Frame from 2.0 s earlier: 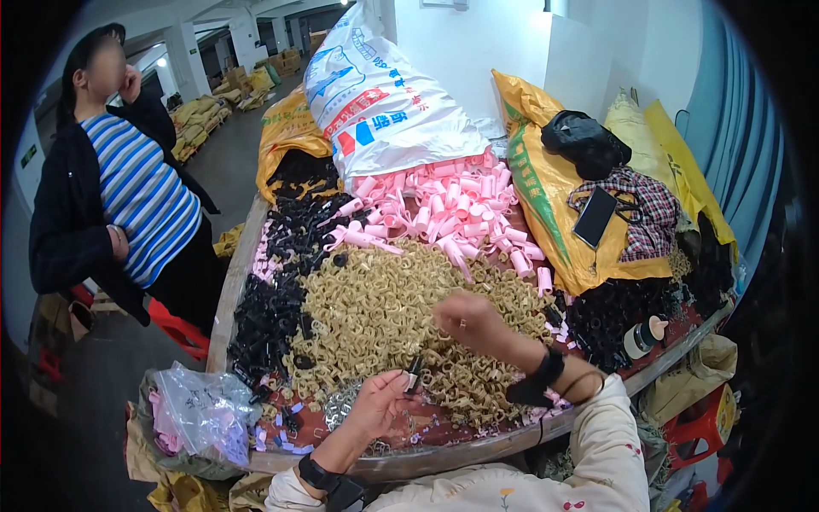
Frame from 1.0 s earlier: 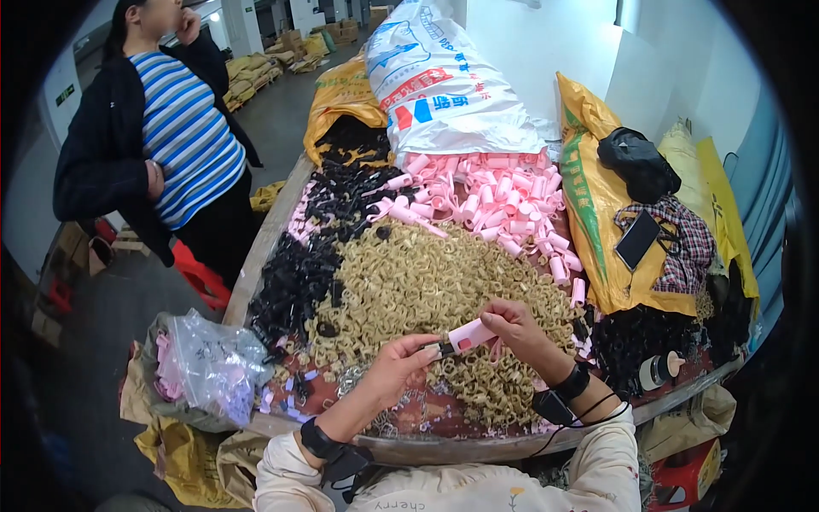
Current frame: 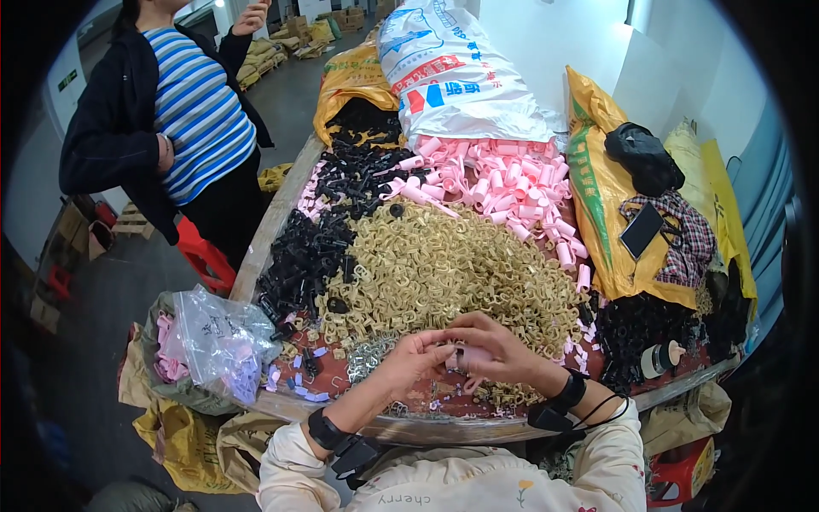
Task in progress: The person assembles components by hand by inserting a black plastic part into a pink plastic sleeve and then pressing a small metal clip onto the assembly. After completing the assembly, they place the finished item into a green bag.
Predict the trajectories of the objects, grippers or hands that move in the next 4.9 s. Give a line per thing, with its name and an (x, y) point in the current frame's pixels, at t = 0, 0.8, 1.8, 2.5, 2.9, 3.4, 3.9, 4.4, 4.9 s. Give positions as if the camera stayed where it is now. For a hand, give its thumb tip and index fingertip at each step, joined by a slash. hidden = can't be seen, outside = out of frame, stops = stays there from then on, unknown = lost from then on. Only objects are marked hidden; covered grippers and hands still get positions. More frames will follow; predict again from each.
pink plastic sleeve: (471, 357) (613, 449) hidden hidden hidden hidden hidden hidden hidden
black plastic insert: hidden hidden (542, 317) (377, 347) (426, 377) (433, 370) (436, 369) (429, 371) (416, 368)
left hand: (450, 349)/(456, 338) (495, 354)/(492, 339) (544, 316)/(545, 321) (388, 345)/(391, 341) (418, 373)/(425, 364) (423, 365)/(434, 360) (427, 363)/(441, 368) (419, 372)/(429, 371) (402, 369)/(415, 368)
right hand: (467, 358)/(453, 335) (607, 425)/(611, 417) (547, 329)/(551, 316) (468, 390)/(465, 388) (462, 401)/(462, 392) (455, 395)/(456, 388) (448, 378)/(450, 373) (436, 380)/(442, 377) (428, 369)/(433, 370)

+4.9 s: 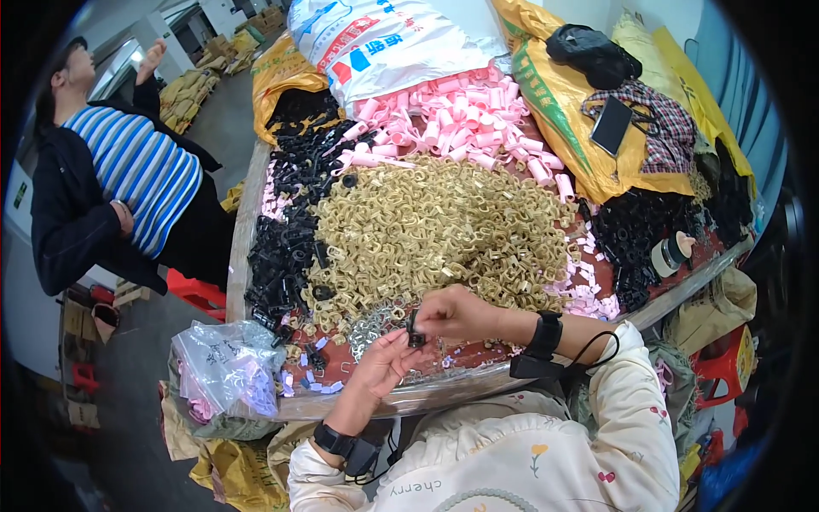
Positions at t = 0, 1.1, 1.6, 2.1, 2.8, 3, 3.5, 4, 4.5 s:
black plastic insert: (415, 330) (365, 334) (366, 320) (373, 325) (392, 317) (402, 319) (390, 310) (409, 304) (412, 302)
left hand: (402, 336)/(416, 330) (358, 345)/(366, 336) (361, 332)/(369, 321) (365, 335)/(374, 322) (384, 329)/(394, 321) (394, 328)/(405, 323) (383, 318)/(387, 314) (404, 314)/(412, 309) (408, 312)/(414, 306)
right hand: (425, 329)/(432, 328) (391, 326)/(397, 323) (388, 323)/(397, 330) (395, 325)/(396, 328) (405, 322)/(404, 317) (410, 326)/(408, 316) (441, 317)/(435, 309) (427, 296)/(427, 299) (431, 303)/(434, 307)

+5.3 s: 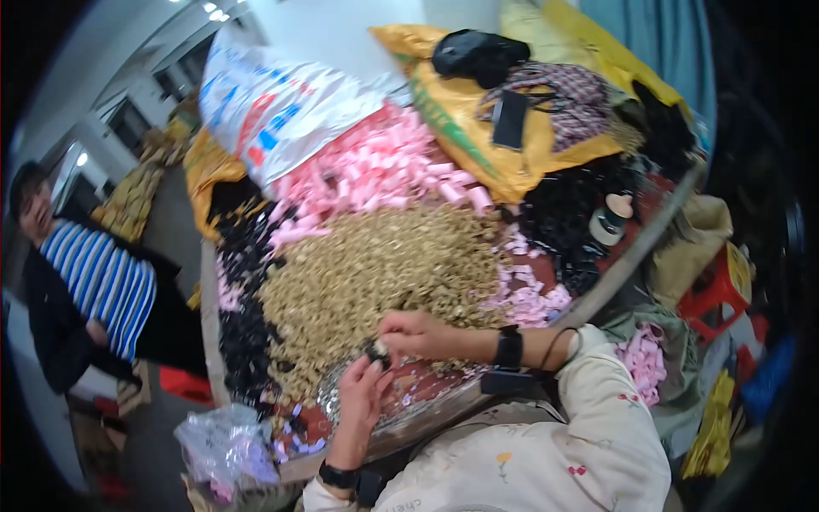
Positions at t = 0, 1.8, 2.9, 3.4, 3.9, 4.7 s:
black plastic insert: (376, 352) (380, 290) (442, 315) (422, 325) (404, 332) (429, 310)
tan plastic clip: (381, 347) (382, 297) hidden hidden hidden (431, 320)
pink plastic sleeve: hidden (412, 301) (530, 304) stops
left hand: (373, 364)/(376, 353) (375, 301)/(378, 294) (439, 330)/(434, 315) (425, 339)/(421, 325) (402, 345)/(401, 332) (421, 322)/(419, 314)
right hand: (386, 341)/(387, 343) (425, 297)/(417, 283) (518, 295)/(521, 290) (527, 283)/(524, 273) (496, 289)/(500, 288) (444, 303)/(444, 294)

